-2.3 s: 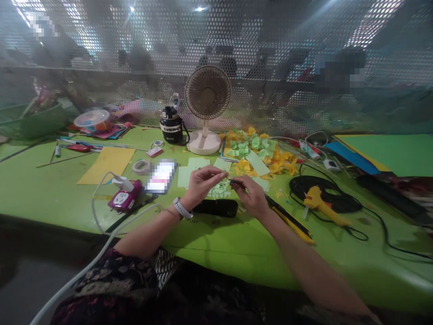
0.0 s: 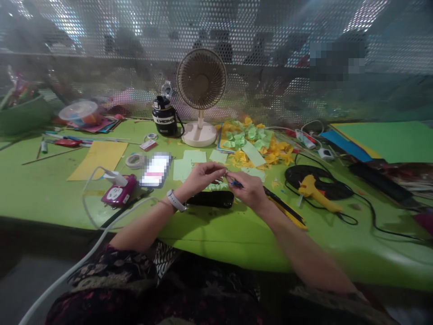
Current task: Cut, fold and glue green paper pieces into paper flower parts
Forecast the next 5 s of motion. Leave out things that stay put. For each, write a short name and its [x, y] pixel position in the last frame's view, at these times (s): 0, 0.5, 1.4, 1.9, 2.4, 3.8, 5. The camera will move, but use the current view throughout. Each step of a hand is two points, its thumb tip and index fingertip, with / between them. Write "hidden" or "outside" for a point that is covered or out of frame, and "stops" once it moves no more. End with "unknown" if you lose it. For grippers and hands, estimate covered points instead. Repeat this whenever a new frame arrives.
thin rolled green paper stem: [224, 174] [210, 161] [222, 175] [223, 175] [231, 169] [232, 172] hidden
folded green paper flower: hidden hidden hidden hidden [210, 172] [212, 171] [229, 165]
left hand: [226, 172]/[227, 170] [214, 157]/[213, 158] [221, 175]/[227, 164] [222, 175]/[226, 166] [208, 163]/[207, 163] [207, 172]/[213, 166] [223, 169]/[221, 166]
right hand: [228, 181]/[223, 177] [231, 177]/[231, 171] [225, 179]/[218, 173] [224, 181]/[221, 178] [232, 171]/[230, 169] [232, 176]/[231, 173] [235, 172]/[233, 170]

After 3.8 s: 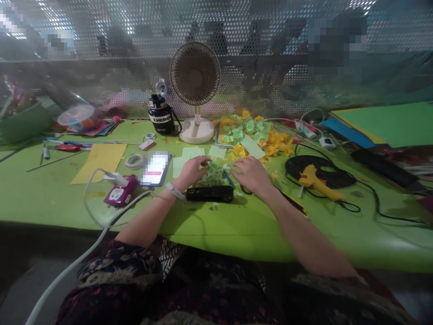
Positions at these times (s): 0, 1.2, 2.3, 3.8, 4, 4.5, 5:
yellow hot glue gun: [317, 181] [317, 181] [317, 181] hidden [243, 175] stops
folded green paper flower: [211, 167] [226, 159] [218, 153] [212, 154] [213, 155] stops
left hand: [206, 169]/[211, 162] [220, 164]/[218, 161] [215, 157]/[206, 159] [216, 160]/[212, 165] [218, 162]/[214, 166] stops
right hand: [232, 171]/[230, 168] [232, 166]/[231, 164] [315, 149]/[312, 145] unknown

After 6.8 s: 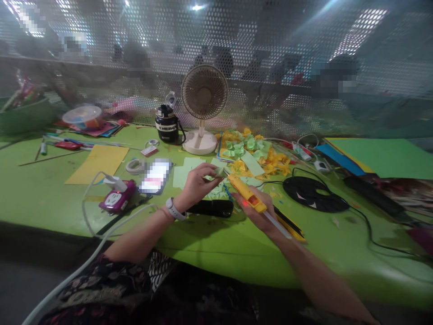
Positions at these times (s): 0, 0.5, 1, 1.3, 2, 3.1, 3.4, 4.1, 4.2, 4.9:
yellow hot glue gun: [246, 193] [274, 190] [312, 199] stops
folded green paper flower: [220, 172] [216, 167] [214, 169] [214, 168] [213, 166] [222, 177] [223, 177] [226, 178] stops
left hand: [224, 178]/[218, 181] [220, 170]/[213, 172] [219, 171]/[213, 172] [220, 173]/[213, 173] [215, 170]/[210, 172] [223, 182]/[220, 183] [224, 184]/[221, 184] [228, 184]/[224, 186] [228, 185]/[225, 186] [228, 186]/[227, 184]
right hand: [233, 192]/[246, 203] [259, 194]/[272, 196] [306, 205]/[311, 202] [290, 193]/[288, 192] [234, 187]/[231, 186] [228, 183]/[232, 185] [230, 181]/[233, 184] [235, 180]/[234, 183] stops

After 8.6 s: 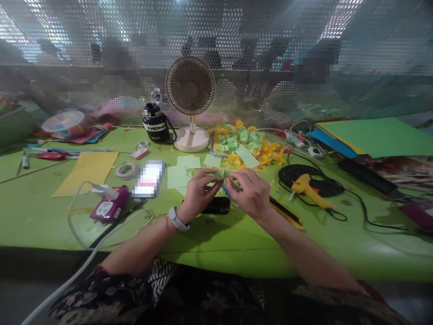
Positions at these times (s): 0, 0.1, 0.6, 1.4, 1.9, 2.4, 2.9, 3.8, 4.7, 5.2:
left hand: [222, 183]/[223, 182] [222, 183]/[222, 182] [222, 183]/[222, 182] [222, 183]/[222, 182] [222, 183]/[222, 182] [222, 183]/[221, 182] [222, 184]/[221, 183] [214, 177]/[218, 174] stops

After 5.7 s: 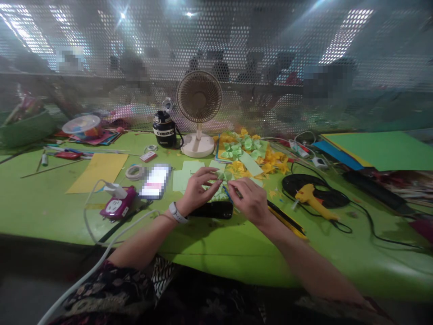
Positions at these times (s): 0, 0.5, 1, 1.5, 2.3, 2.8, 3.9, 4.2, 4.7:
thin rolled green paper stem: [227, 182] [230, 180] [226, 182] [227, 181] [240, 174] hidden hidden hidden hidden
folded green paper flower: [225, 178] [227, 175] [222, 177] [221, 179] [237, 168] [257, 131] hidden hidden hidden
small flat light green paper piece: hidden hidden hidden hidden [217, 167] [217, 167] [196, 169] [196, 166] [206, 181]
left hand: [221, 182]/[221, 181] [221, 182]/[221, 175] [220, 178]/[217, 180] [218, 181]/[215, 186] [219, 177]/[214, 182] [215, 172]/[211, 177] [188, 150]/[187, 154] [191, 151]/[189, 157] [212, 170]/[216, 170]
right hand: [230, 185]/[226, 185] [232, 183]/[229, 182] [231, 186]/[227, 184] [229, 182]/[227, 183] [238, 174]/[238, 178] [250, 140]/[249, 151] [202, 175]/[202, 170] [202, 168]/[203, 169] [217, 187]/[213, 187]

